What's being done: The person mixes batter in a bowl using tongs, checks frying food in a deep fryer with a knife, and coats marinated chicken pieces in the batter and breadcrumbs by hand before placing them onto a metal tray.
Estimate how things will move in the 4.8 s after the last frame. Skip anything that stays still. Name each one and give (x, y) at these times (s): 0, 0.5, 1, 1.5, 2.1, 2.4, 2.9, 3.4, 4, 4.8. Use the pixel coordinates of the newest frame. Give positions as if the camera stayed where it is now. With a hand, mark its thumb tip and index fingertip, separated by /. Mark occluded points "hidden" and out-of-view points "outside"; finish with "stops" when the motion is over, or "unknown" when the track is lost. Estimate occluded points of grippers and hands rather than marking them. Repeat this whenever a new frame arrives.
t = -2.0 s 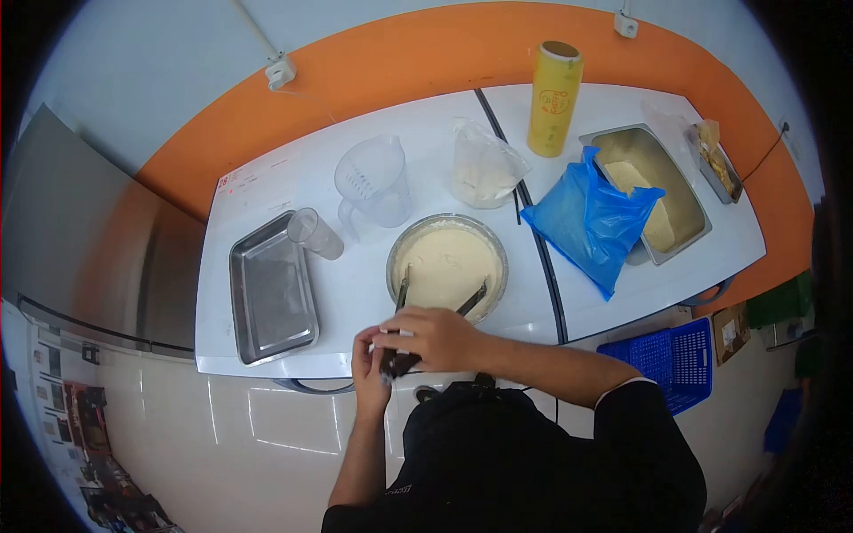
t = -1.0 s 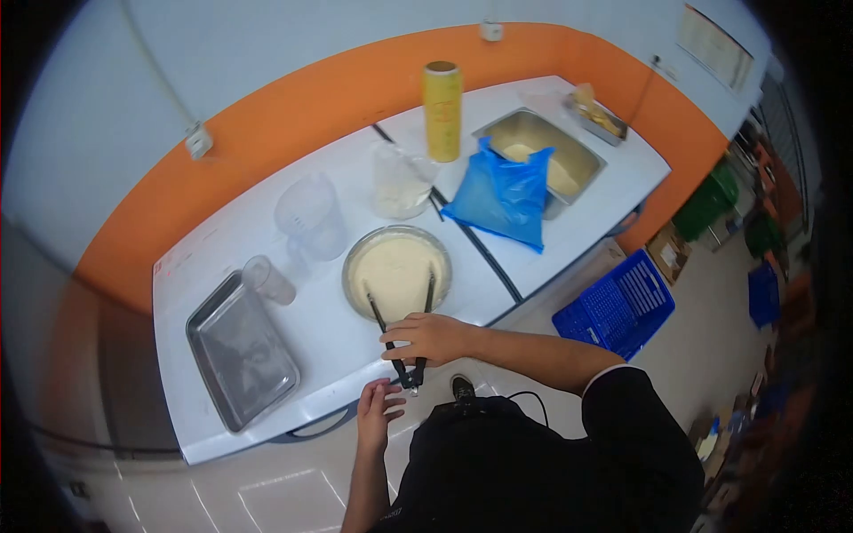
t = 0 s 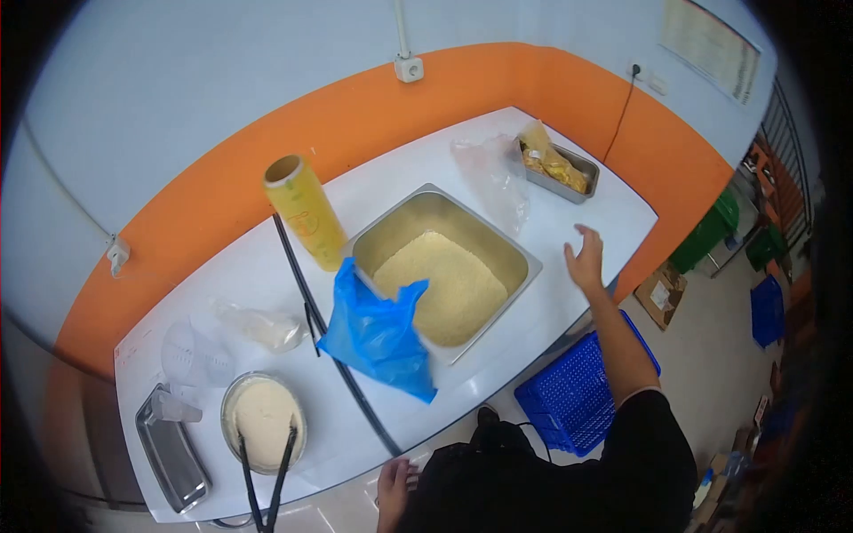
large steel pan of breadcrumbs: (443, 273) (444, 269) (436, 298) (424, 314) stops
small steel pan: (557, 169) (559, 166) (568, 228) (528, 295) (523, 288) stops
plastic bag of marinated chicken: (554, 161) (557, 162) (573, 231) (537, 296) (554, 286) (577, 281) (565, 292) stops
left hand: (402, 464)/(406, 461) (443, 345)/(437, 337) (407, 376)/(394, 364) (373, 399)/(370, 393) (468, 369)/(455, 353) (562, 299)/(561, 279) (560, 301)/(557, 284) (565, 291)/(566, 284) (557, 304)/(555, 301) (579, 318)/(574, 319)
right hand: (569, 245)/(578, 226) (577, 202)/(577, 193) (567, 281)/(563, 276) (531, 358)/(527, 342) (559, 242)/(556, 239) (591, 269)/(588, 246) (573, 271)/(570, 266) (557, 268)/(554, 263) (571, 253)/(558, 244) (570, 271)/(559, 258)

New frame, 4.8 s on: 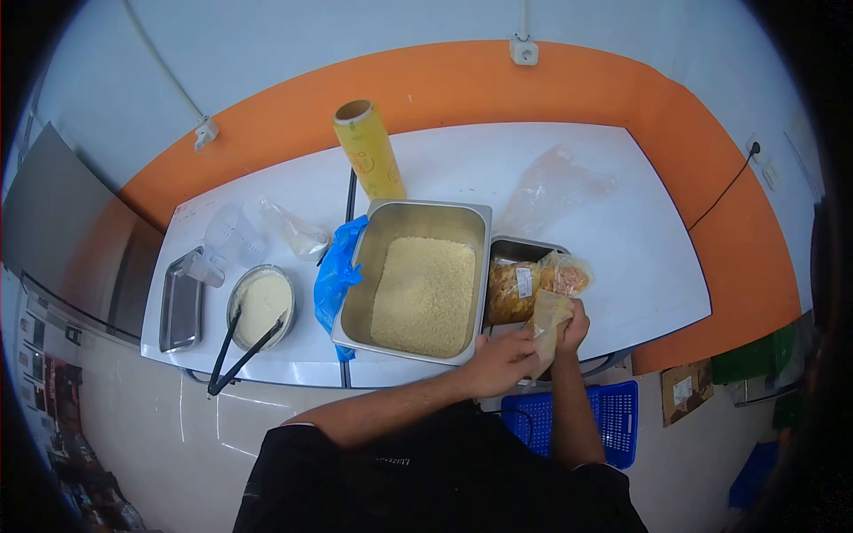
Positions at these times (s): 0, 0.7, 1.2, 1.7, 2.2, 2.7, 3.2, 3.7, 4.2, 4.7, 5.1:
plastic bag of marinated chicken: (546, 333) (543, 358) (540, 347) (555, 320) (527, 333) (483, 345) (489, 347) (525, 347) (525, 347) hidden hidden
left hand: (537, 362)/(535, 360) (526, 357)/(532, 349) (503, 355)/(513, 344) (518, 343)/(533, 334) (497, 383)/(512, 373) (359, 401)/(365, 401) (307, 426)/(313, 429) (332, 420)/(337, 421) (379, 501)/(382, 500) outside outside
right hand: (565, 313)/(561, 294) (558, 345)/(545, 330) (583, 339)/(572, 325) (616, 344)/(600, 326) (544, 379)/(545, 377) (515, 373)/(520, 364) (412, 395)/(413, 400) (403, 492)/(409, 492) outside unknown

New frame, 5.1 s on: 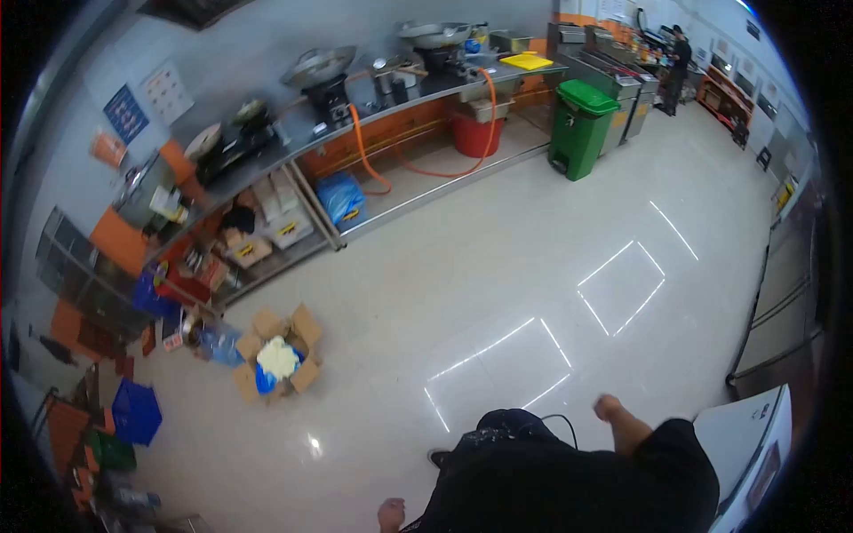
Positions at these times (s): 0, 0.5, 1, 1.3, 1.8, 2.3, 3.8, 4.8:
yellow-handled knife: hidden hidden (519, 54) (519, 54) (519, 54) (519, 54) (522, 52) (661, 83)
clear plastic glove: hidden hidden hidden (481, 61) (481, 61) (488, 57) (550, 78) (631, 82)
left hand: (399, 497)/(401, 504) (426, 323)/(420, 329) (465, 201)/(462, 208) (509, 98)/(507, 102) (528, 58)/(526, 60) (498, 57)/(495, 56) (545, 68)/(544, 69) (630, 72)/(629, 76)
right hand: (596, 412)/(597, 412) (578, 392)/(575, 396) (597, 216)/(599, 221) (575, 262)/(576, 267) (617, 145)/(617, 147) (602, 137)/(607, 141) (537, 49)/(534, 48) (664, 90)/(665, 90)

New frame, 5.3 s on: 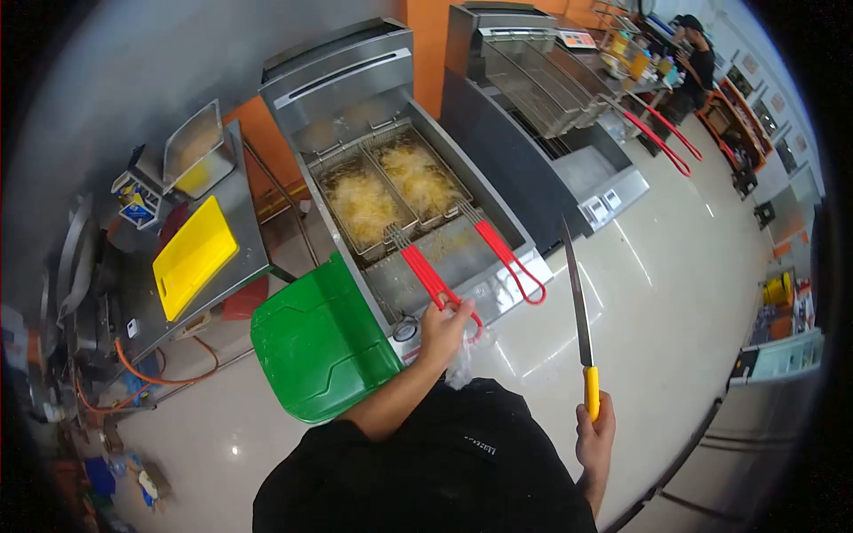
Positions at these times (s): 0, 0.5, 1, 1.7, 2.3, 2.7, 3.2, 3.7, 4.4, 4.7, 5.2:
yellow-handled knife: (584, 333) (528, 235) (411, 204) (398, 187) (394, 193) (412, 170) (473, 169) (496, 169) (476, 173) (472, 183) (458, 168)
clear plastic glove: (465, 354) (468, 375) (473, 371) (465, 372) (466, 370) (464, 369) (500, 328) (529, 313) (529, 332) (522, 336) (512, 336)
left hand: (468, 303)/(461, 300) (469, 327)/(459, 323) (472, 331)/(458, 328) (465, 330)/(454, 325) (466, 327)/(457, 323) (464, 324)/(447, 317) (517, 267)/(485, 262) (526, 269)/(509, 267) (524, 289)/(511, 281) (521, 286)/(506, 280) (519, 285)/(498, 280)
right hand: (582, 407)/(586, 399) (563, 258)/(561, 236) (433, 207)/(443, 204) (422, 191)/(433, 192) (425, 183)/(432, 195) (441, 174)/(449, 175) (507, 173)/(509, 176) (529, 171)/(531, 176) (512, 176)/(518, 178) (502, 181)/(510, 183) (489, 173)/(491, 172)

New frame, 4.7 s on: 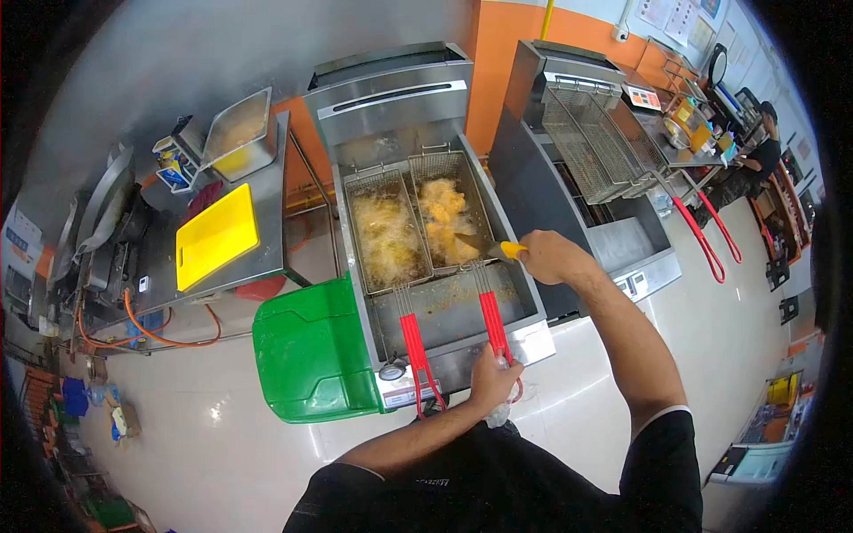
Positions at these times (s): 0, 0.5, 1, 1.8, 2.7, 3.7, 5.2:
yellow-handled knife: (493, 248) (485, 226) (471, 215) (465, 206) (521, 275) (368, 223) (218, 247)
clear plastic glove: (503, 409) (494, 405) (497, 413) (493, 441) outside outside hidden
left hand: (516, 361)/(503, 351) (515, 358)/(497, 347) (531, 378)/(514, 360) (521, 407)/(510, 378) (406, 526)/(401, 528) outside (326, 507)/(324, 502)
right hand: (523, 254)/(532, 257) (514, 241)/(518, 238) (492, 225)/(500, 230) (486, 214)/(491, 221) (554, 292)/(545, 279) (356, 267)/(365, 238) (452, 453)/(455, 447)

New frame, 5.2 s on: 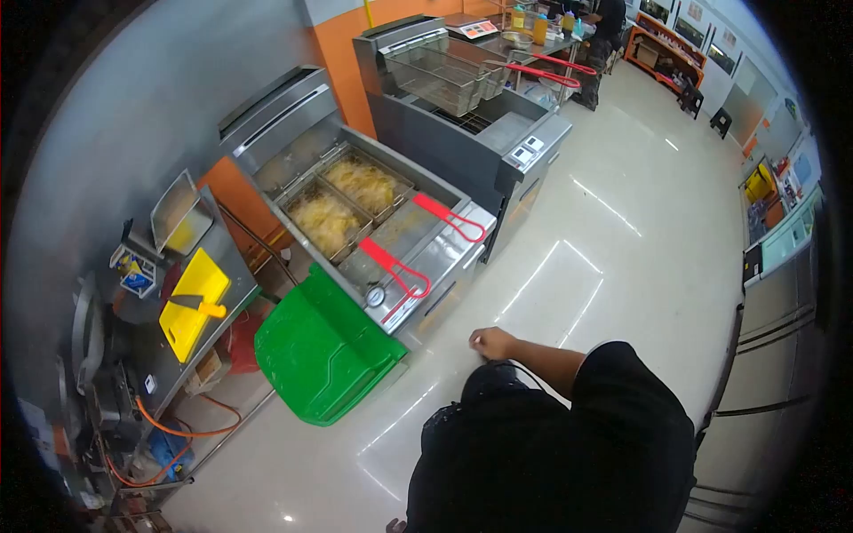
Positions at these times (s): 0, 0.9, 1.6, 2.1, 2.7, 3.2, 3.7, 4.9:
clear plastic glove: hidden hidden (570, 477) outside hidden hidden hidden hidden
left hand: (406, 484)/(403, 482) (520, 425)/(509, 424) (561, 484)/(552, 488) outside unknown
right hand: (472, 349)/(473, 345) (528, 157)/(538, 146) (526, 467)/(519, 470) outside unknown

